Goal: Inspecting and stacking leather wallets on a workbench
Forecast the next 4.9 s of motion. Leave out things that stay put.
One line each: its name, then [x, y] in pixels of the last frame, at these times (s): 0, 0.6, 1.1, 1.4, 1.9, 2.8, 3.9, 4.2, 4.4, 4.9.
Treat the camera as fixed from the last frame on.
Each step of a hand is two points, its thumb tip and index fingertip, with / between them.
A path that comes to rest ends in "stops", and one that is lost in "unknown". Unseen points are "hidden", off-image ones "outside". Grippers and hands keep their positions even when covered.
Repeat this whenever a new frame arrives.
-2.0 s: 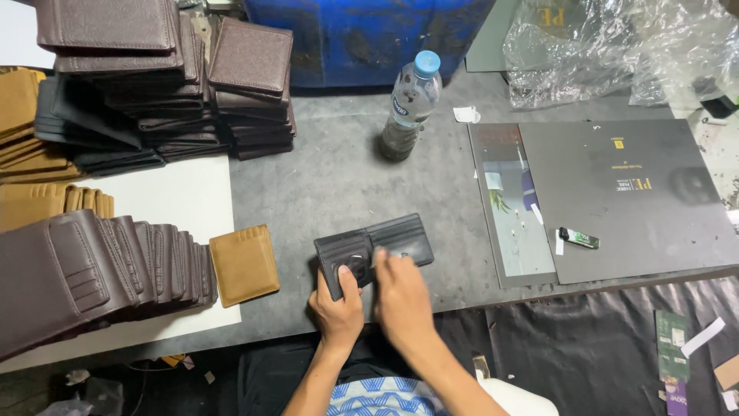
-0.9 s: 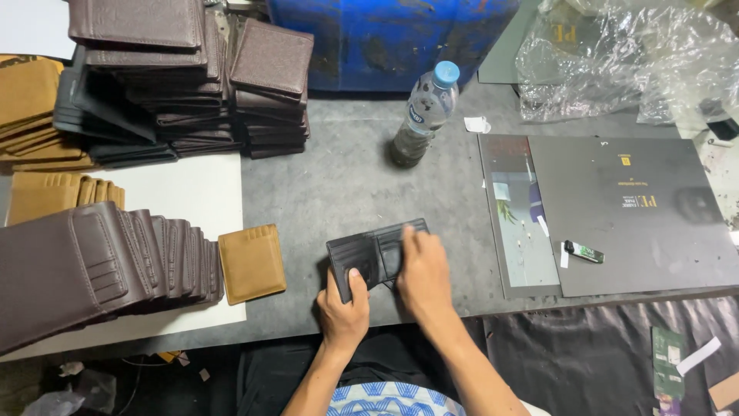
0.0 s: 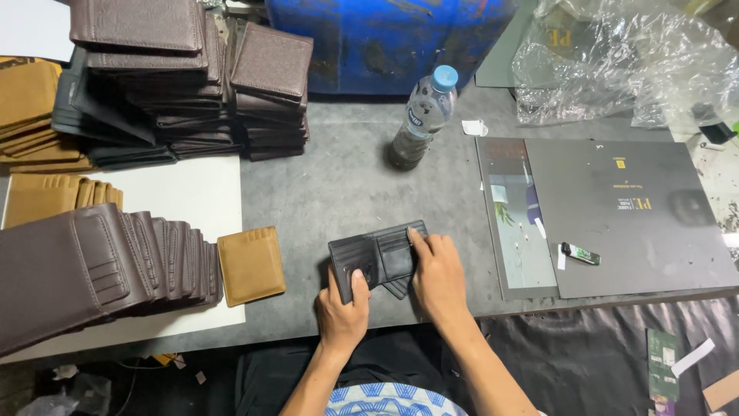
small grey wiping cloth: hidden hidden hidden hidden hidden [436, 259] [404, 300] [395, 311] [401, 333] [398, 256]
left hand: [357, 274]/[356, 274] [358, 273]/[354, 270] [355, 273]/[351, 271] [355, 274]/[351, 270] [357, 273]/[353, 271] [330, 247]/[335, 251] [358, 217]/[340, 217] [360, 216]/[343, 217] [358, 218]/[342, 218] [357, 215]/[357, 200]
right hand: [423, 257]/[414, 229] [414, 273]/[406, 242] [438, 263]/[431, 240] [435, 262]/[432, 236] [407, 247]/[403, 225] [447, 258]/[432, 240] [402, 268]/[392, 259] [402, 328]/[388, 315] [420, 341]/[398, 327] [404, 273]/[388, 267]

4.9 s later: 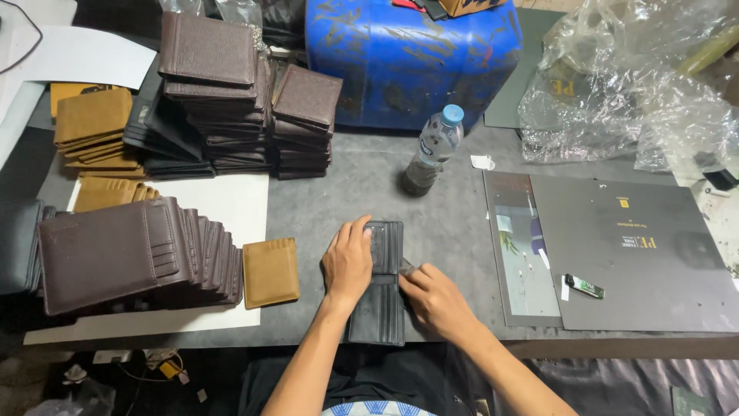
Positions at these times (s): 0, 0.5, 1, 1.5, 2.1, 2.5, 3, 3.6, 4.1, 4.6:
black bifold leather wallet: [380, 282] [378, 282] [380, 281] [378, 283] [378, 283] [379, 278] [403, 254] [396, 249] stops
small grey wiping cloth: [404, 272] [406, 232] [411, 231] [406, 242] [408, 249] [422, 316] [460, 291] [391, 251] [387, 249] [383, 247]
left hand: [368, 231]/[369, 218] [369, 231]/[376, 222] [369, 231]/[376, 219] [369, 231]/[375, 221] [367, 231]/[373, 220] [358, 231]/[365, 218] [374, 289]/[350, 256] [352, 275]/[349, 259] [367, 297]/[349, 250] [371, 293]/[350, 248]
right hand: [410, 288]/[394, 281] [417, 240]/[402, 236] [416, 244]/[404, 244] [411, 254]/[398, 253] [414, 265]/[396, 258] [439, 330]/[414, 323] [466, 293]/[461, 278] [401, 259]/[393, 248] [379, 277]/[358, 267] [390, 261]/[375, 253]

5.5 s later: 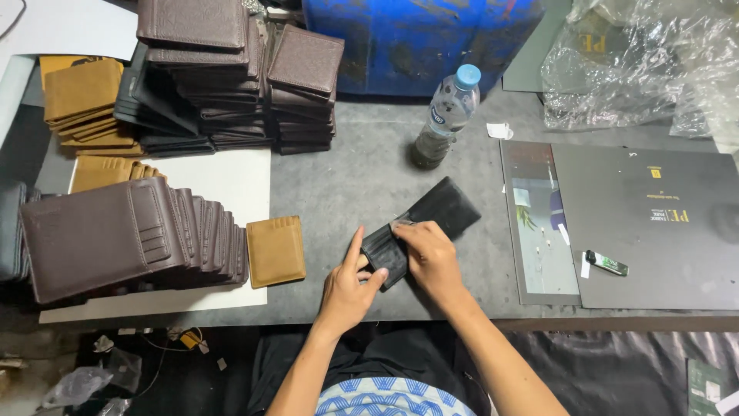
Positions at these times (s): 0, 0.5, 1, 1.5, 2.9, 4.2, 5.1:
black bifold leather wallet: [413, 226] [409, 235] [404, 241] [398, 241] [400, 232] [428, 249] [402, 298]
small grey wiping cloth: [400, 223] [368, 250] [363, 281] [366, 281] [391, 226] [362, 257] [403, 245]
left hand: [382, 272]/[360, 228] [354, 254]/[361, 233] [354, 254]/[365, 235] [349, 251]/[357, 233] [359, 255]/[355, 237] [367, 264]/[369, 258] [364, 236]/[374, 236]
right hand: [410, 235]/[391, 232] [377, 264]/[357, 262] [383, 295]/[368, 293] [379, 294]/[367, 292] [397, 241]/[383, 232] [373, 258]/[359, 254] [410, 247]/[401, 234]

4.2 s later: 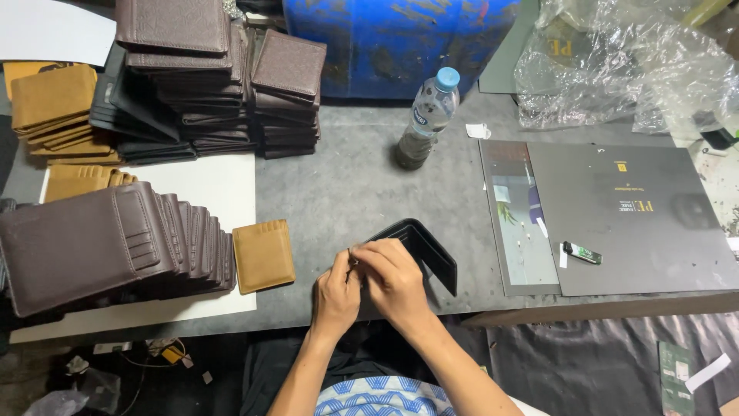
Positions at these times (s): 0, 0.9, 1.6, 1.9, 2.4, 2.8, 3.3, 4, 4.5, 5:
black bifold leather wallet: [416, 246] [392, 296] [390, 265] [341, 231] [348, 222] [344, 227] [358, 209] stops
black leather card holder: [413, 262] [413, 262] [413, 262] [413, 262] [400, 264] [417, 227] [304, 218] [308, 212] [338, 208] [340, 202]
small grey wiping cloth: [352, 255] [392, 243] [463, 297] [453, 300] [434, 279] [452, 256] [369, 267] [494, 67] [438, 72] [439, 71]
left hand: [357, 264]/[358, 257] [353, 236]/[362, 236] [322, 231]/[329, 224] [301, 240]/[317, 241] [324, 236]/[312, 227] [326, 252]/[315, 233] [343, 245]/[307, 208] [308, 225]/[321, 220] [330, 221]/[340, 215] [333, 218]/[346, 212]
right hand: [363, 256]/[349, 252] [399, 244]/[389, 232] [469, 292]/[462, 289] [456, 291]/[448, 286] [413, 275]/[430, 271] [433, 245]/[447, 249] [351, 260]/[355, 256] [495, 80]/[489, 49] [440, 84]/[441, 57] [445, 85]/[443, 57]

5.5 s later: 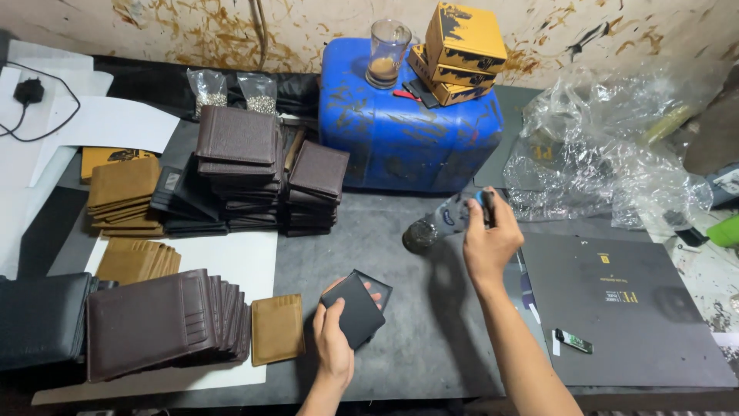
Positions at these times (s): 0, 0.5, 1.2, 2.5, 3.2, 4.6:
black leather card holder: [352, 310] [364, 321] [365, 316] [357, 339] [362, 352] [363, 360]
plastic bottle with blue cap: [445, 221] [449, 277] [421, 207] [414, 210] stops
small grey wiping cloth: [487, 206] [496, 310] [448, 190] [387, 347] [389, 359] [379, 351]
left hand: [342, 301]/[348, 280] [336, 300]/[365, 285] [337, 295]/[365, 285] [328, 332]/[351, 305] [332, 342]/[357, 316] [338, 349]/[364, 327]
right hand: [476, 203]/[486, 190] [505, 294]/[504, 293] [436, 191]/[446, 176] [388, 354]/[380, 343] [390, 365]/[394, 344] [387, 357]/[382, 352]

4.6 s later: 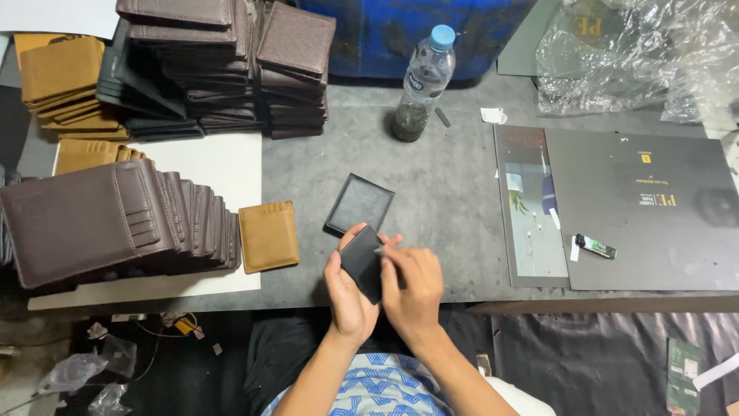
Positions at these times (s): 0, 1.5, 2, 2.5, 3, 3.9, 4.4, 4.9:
black leather card holder: [364, 262] [370, 279] [352, 259] [384, 276] [357, 261] [363, 255] [376, 269] [373, 272]
small grey wiping cloth: [381, 252] [364, 247] [363, 302] [387, 245] [395, 297] [384, 285] [376, 282] [381, 259]
left hand: [335, 251]/[365, 229] [336, 251]/[390, 232] [300, 238]/[349, 219] [344, 240]/[391, 230] [311, 239]/[349, 221] [320, 235]/[373, 222] [346, 239]/[396, 256] [338, 241]/[368, 240]
right hand: [390, 259]/[384, 253] [375, 250]/[366, 245] [374, 302]/[363, 298] [398, 241]/[392, 241] [399, 298]/[392, 294] [396, 287]/[390, 279] [383, 288]/[375, 280] [390, 258]/[384, 256]

